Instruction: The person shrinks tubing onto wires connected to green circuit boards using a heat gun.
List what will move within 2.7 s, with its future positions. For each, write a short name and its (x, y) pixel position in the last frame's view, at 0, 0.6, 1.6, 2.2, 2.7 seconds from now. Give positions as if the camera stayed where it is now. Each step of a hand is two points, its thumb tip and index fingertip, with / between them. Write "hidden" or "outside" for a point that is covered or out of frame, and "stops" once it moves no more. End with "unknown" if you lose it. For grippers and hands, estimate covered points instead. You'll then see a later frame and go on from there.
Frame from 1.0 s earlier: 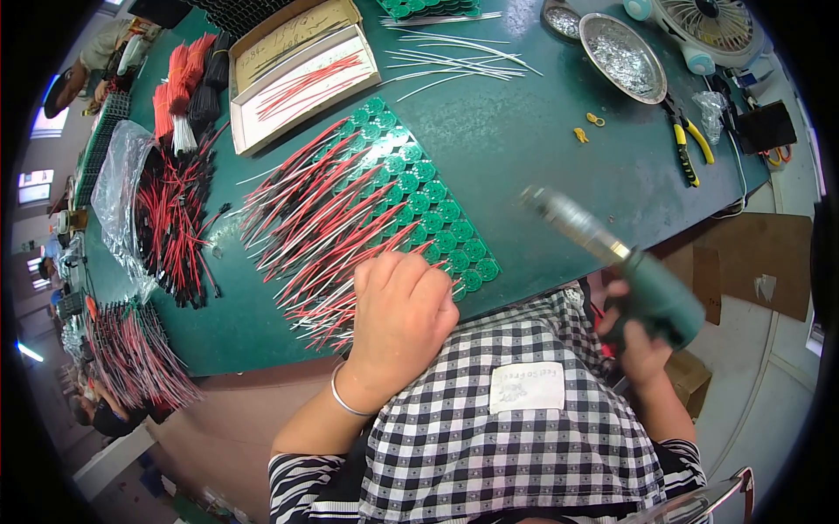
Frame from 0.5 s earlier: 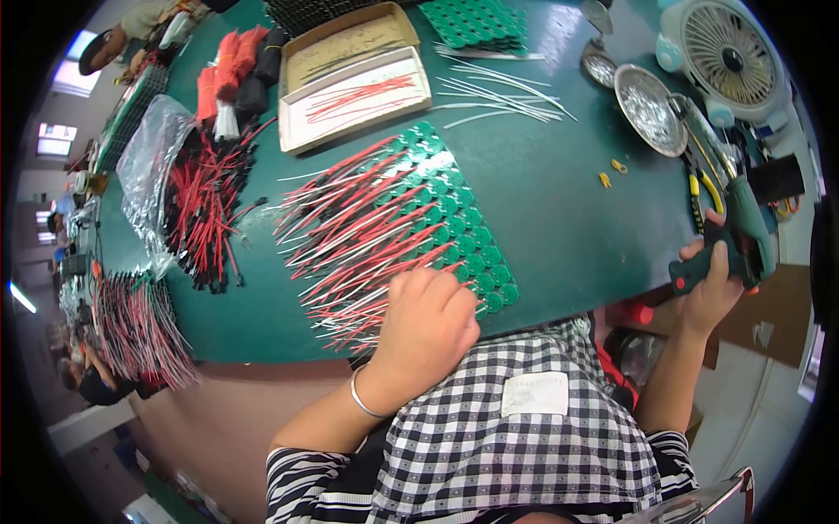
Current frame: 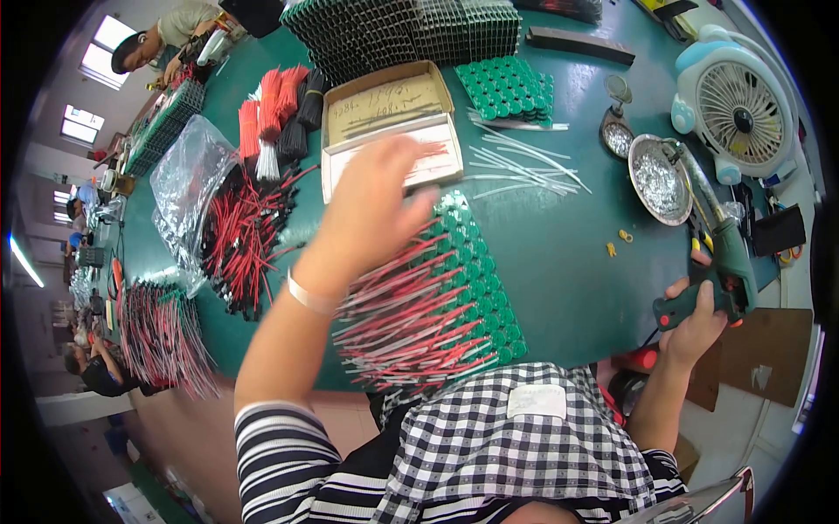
green gun-shaped heating tool with metal barrel: (729, 249) (715, 237) (722, 253) (724, 256) (522, 212)
thin metal tweezers: (396, 118) hidden (424, 133) (419, 121) (525, 341)
left hand: (427, 197)/(425, 157) (413, 145)/(405, 135) (414, 139)/(409, 139) (409, 134)/(413, 125) (508, 358)/(507, 345)
right hand: (705, 281)/(713, 253) (692, 275)/(700, 246) (703, 289)/(708, 262) (703, 293)/(711, 260) (518, 277)/(535, 235)

